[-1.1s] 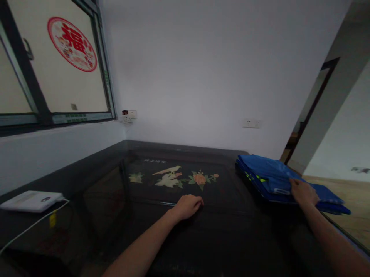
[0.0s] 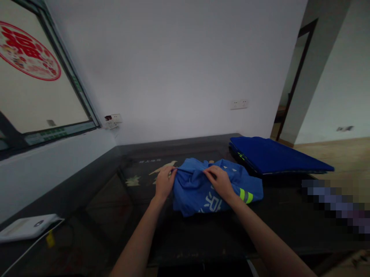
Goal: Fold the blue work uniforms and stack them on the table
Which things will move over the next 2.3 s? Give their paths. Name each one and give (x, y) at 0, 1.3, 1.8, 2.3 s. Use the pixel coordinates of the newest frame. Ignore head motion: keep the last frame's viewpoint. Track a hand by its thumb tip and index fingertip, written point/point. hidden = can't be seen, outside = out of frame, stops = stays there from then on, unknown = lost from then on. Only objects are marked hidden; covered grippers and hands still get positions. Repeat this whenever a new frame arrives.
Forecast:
light blue work shirt with reflective stripes: (213, 187) hidden (100, 124) (118, 178)
right hand: (206, 171)/(204, 174) (210, 170)/(209, 173) (206, 174)/(205, 176) (203, 179)/(202, 183)

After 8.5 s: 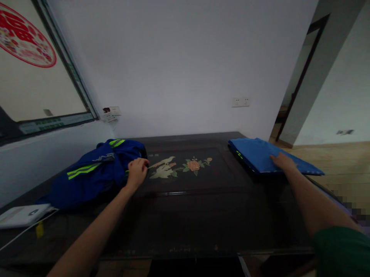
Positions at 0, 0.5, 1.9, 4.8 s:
light blue work shirt with reflective stripes: (269, 157) (266, 155) (198, 191) hidden
left hand: (144, 168)/(148, 164) (168, 186)/(173, 187) (185, 201)/(186, 200) unknown

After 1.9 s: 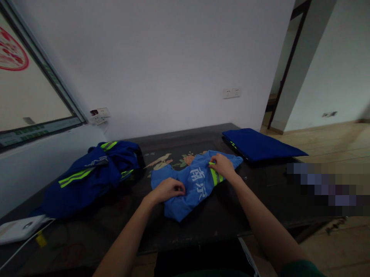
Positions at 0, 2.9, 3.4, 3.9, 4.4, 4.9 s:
light blue work shirt with reflective stripes: (194, 183) hidden (87, 165) (88, 168) stops
dark blue work shirt with reflective stripes: (259, 145) (259, 145) (259, 145) (259, 145) (254, 144) (249, 143)
right hand: (210, 166)/(211, 164) (197, 165)/(193, 165) (195, 166)/(193, 169) (251, 143)/(251, 141) (268, 150)/(268, 151) (255, 146)/(256, 145)

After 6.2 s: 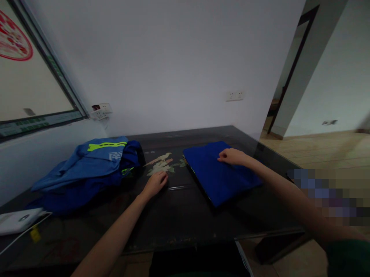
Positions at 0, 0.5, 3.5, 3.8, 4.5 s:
dark blue work shirt with reflective stripes: (221, 171) hidden hidden (100, 165) (93, 169)

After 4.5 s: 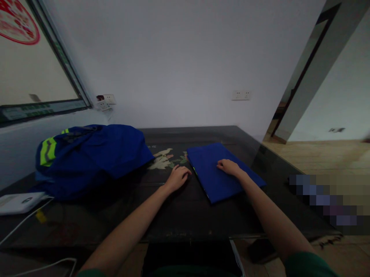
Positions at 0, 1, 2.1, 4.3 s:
right hand: (218, 166)/(219, 170) (224, 148)/(227, 154) (216, 166)/(219, 169) unknown

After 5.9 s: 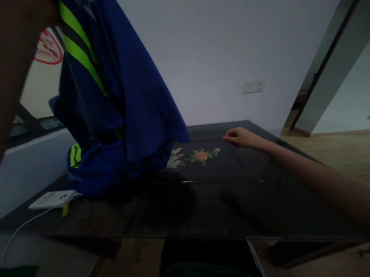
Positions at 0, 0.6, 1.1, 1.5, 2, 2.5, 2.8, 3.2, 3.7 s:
right hand: (222, 139)/(229, 144) (214, 173)/(220, 178) (217, 173)/(220, 178) (217, 173)/(220, 179) (196, 168)/(195, 170) (198, 173)/(196, 174) stops

